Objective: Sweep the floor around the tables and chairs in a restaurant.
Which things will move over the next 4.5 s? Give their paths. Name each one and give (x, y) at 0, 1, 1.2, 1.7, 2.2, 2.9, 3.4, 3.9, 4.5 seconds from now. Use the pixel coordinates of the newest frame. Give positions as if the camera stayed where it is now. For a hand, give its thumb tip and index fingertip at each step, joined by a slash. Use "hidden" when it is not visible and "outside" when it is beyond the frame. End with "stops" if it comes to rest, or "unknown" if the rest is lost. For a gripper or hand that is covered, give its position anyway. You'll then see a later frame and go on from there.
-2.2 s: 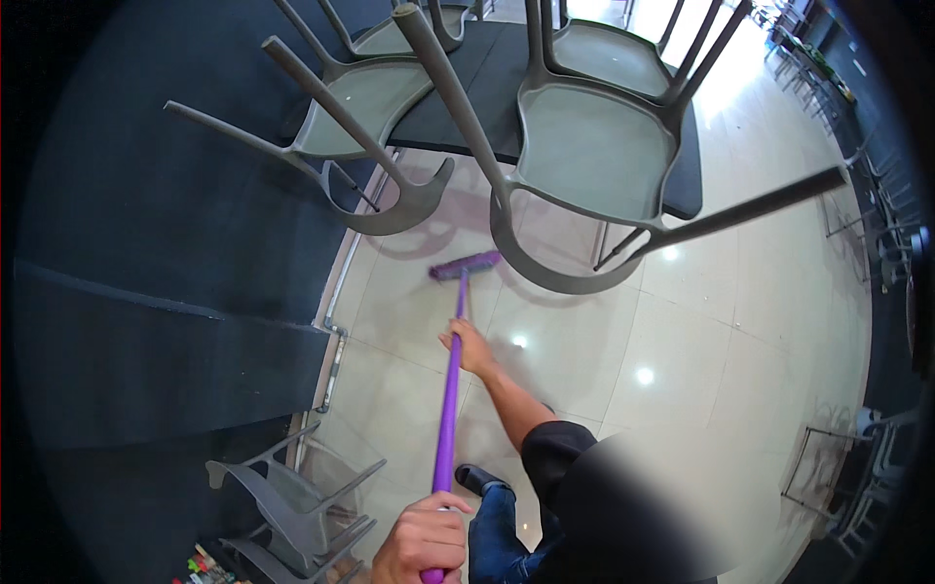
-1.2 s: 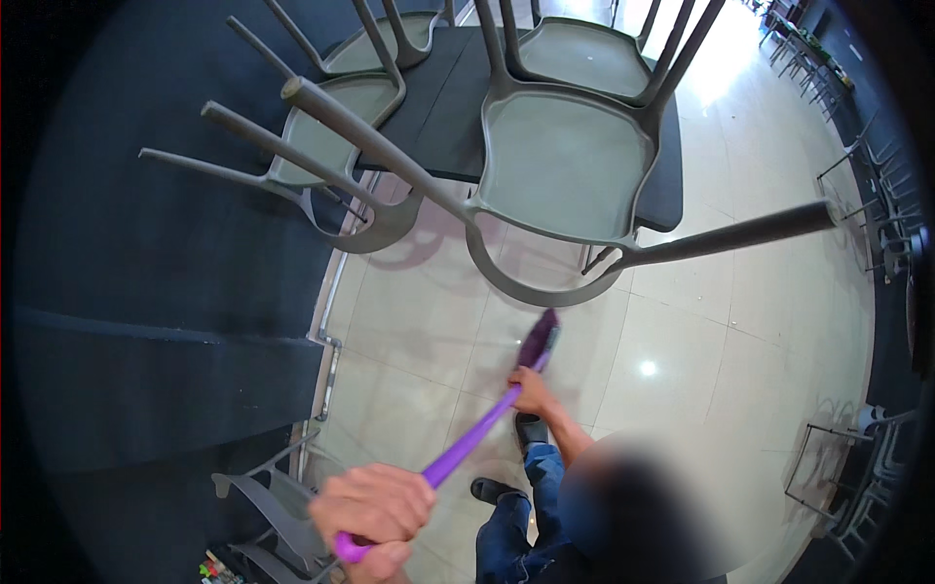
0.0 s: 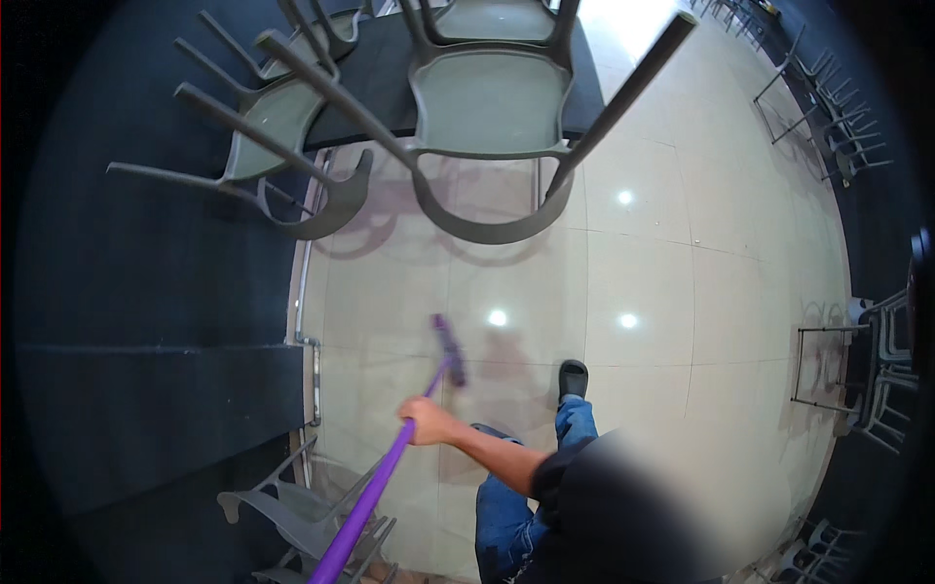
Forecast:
purple broom: (405, 435) (583, 326) (636, 353) (639, 474) (700, 437) (760, 379) (736, 406) (675, 435) (673, 270)
left hand: outside (703, 518)/(678, 531) (660, 555)/(648, 564) (776, 561)/(764, 570) outside (832, 524)/(829, 523) (781, 519)/(780, 522) (853, 513)/(832, 526) (905, 306)/(903, 322)
right hand: (410, 428)/(419, 419) (547, 350)/(556, 339) (613, 337)/(620, 328) (594, 466)/(597, 457) (665, 431)/(661, 422) (722, 380)/(722, 370) (706, 383)/(704, 375) (606, 439)/(607, 427) (611, 340)/(606, 329)

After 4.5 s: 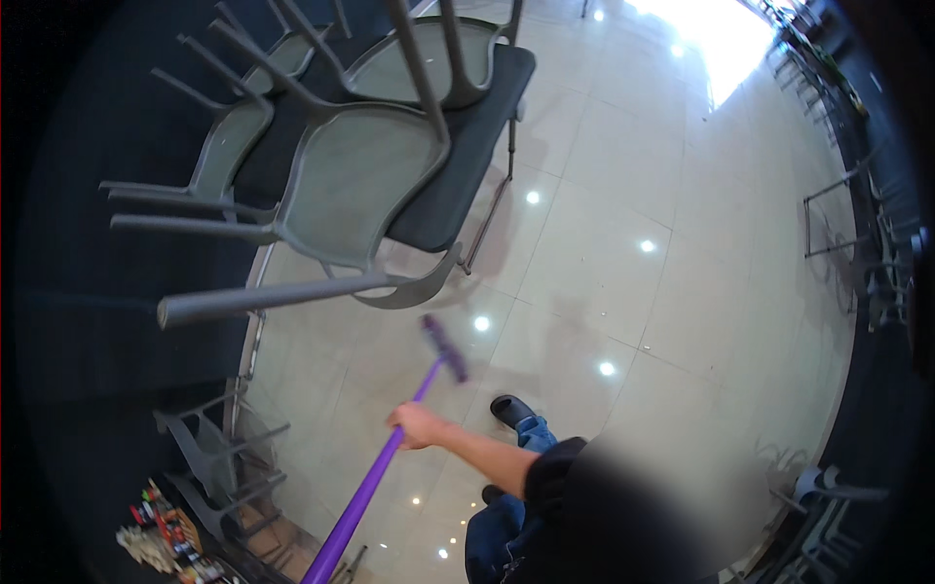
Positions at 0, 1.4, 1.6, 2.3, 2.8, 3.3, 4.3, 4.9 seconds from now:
purple broom: (394, 441) (494, 581) (531, 527) (617, 540) (723, 520) (757, 450) (823, 440) (792, 450)
left hand: outside outside (602, 551)/(584, 544) (710, 555)/(686, 548) unknown
right hand: (404, 441)/(408, 430) (472, 542)/(476, 549) (501, 488)/(500, 492) (583, 495)/(580, 499) (669, 453)/(670, 457) (712, 398)/(711, 404) (785, 393)/(781, 398) (754, 427)/(756, 429)

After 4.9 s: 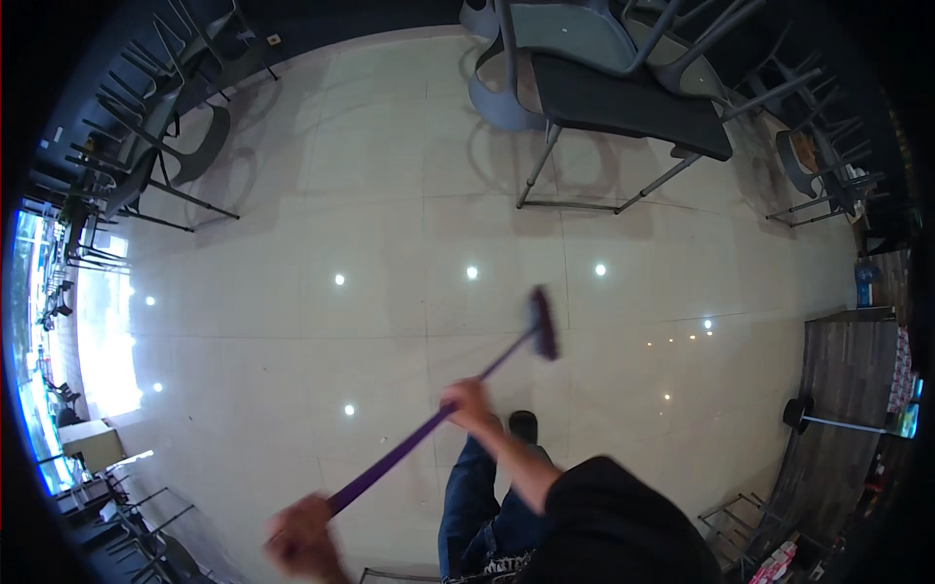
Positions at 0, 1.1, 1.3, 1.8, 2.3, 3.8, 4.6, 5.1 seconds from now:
purple broom: (441, 415) (647, 287) (579, 286) (608, 294) (572, 326) (363, 233) (471, 167) (309, 145)
left hand: (289, 548)/(314, 553) (615, 329)/(621, 333) (508, 487)/(529, 475) (572, 392)/(587, 402) (473, 463)/(489, 475) (176, 276)/(195, 302) (362, 172)/(376, 165) (132, 159)/(147, 156)
right hand: (440, 415)/(441, 411) (618, 308)/(622, 301) (530, 340)/(526, 333) (580, 320)/(579, 311) (556, 349)/(560, 342) (389, 274)/(393, 269) (516, 195)/(518, 189) (279, 188)/(280, 181)

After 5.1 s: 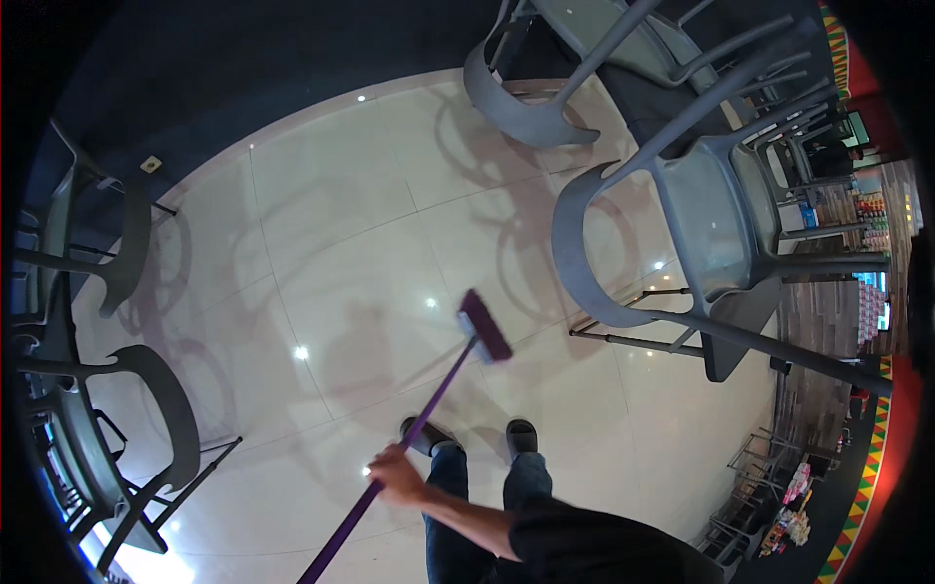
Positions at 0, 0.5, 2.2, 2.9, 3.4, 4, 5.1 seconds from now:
purple broom: (408, 439) (523, 335) (337, 230) (374, 151) (362, 154) (329, 45) (319, 19)
left hand: outside (394, 422)/(415, 408) (139, 302)/(146, 297) (212, 226)/(228, 216) (161, 207)/(176, 201) (126, 37)/(127, 49) unknown
right hand: (379, 484)/(376, 479) (538, 328)/(543, 322) (307, 270)/(311, 262) (362, 180)/(362, 177) (365, 200)/(381, 188) (343, 105)/(345, 106) (322, 93)/(324, 93)

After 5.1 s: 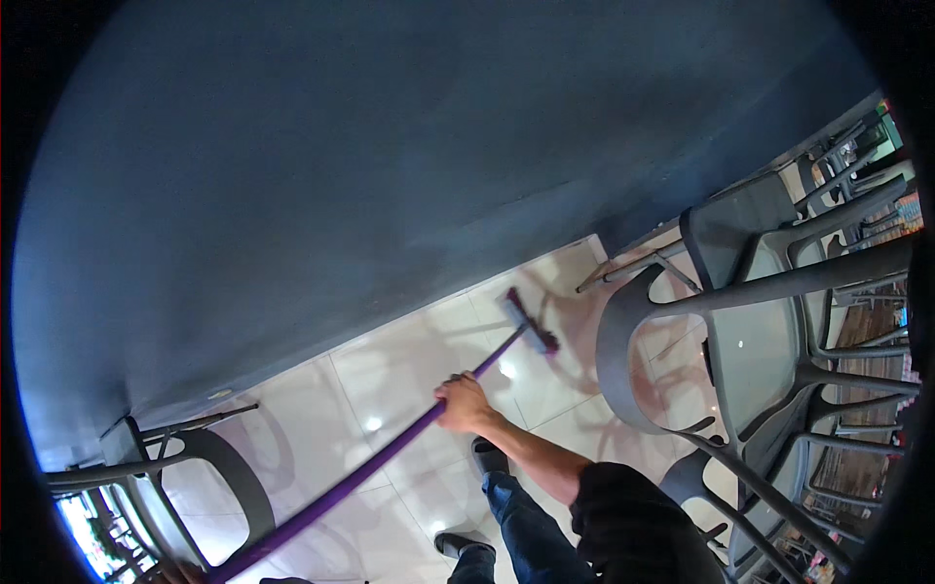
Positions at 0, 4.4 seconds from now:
purple broom: (437, 410) outside
right hand: (444, 413)/(443, 405) outside

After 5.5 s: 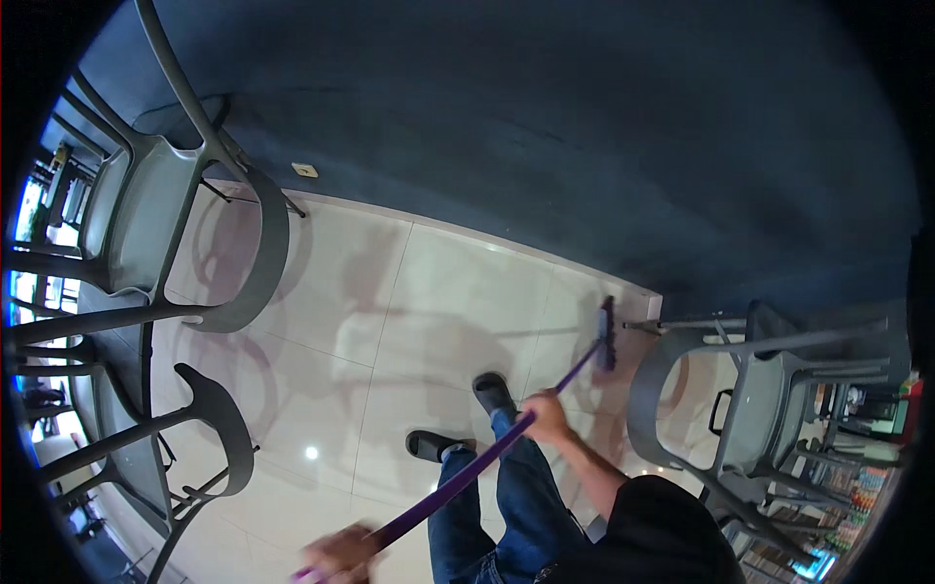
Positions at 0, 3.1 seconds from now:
purple broom: (520, 426) (320, 416)
left hand: (358, 564)/(369, 560) outside
right hand: (521, 419)/(530, 417) (364, 383)/(361, 377)

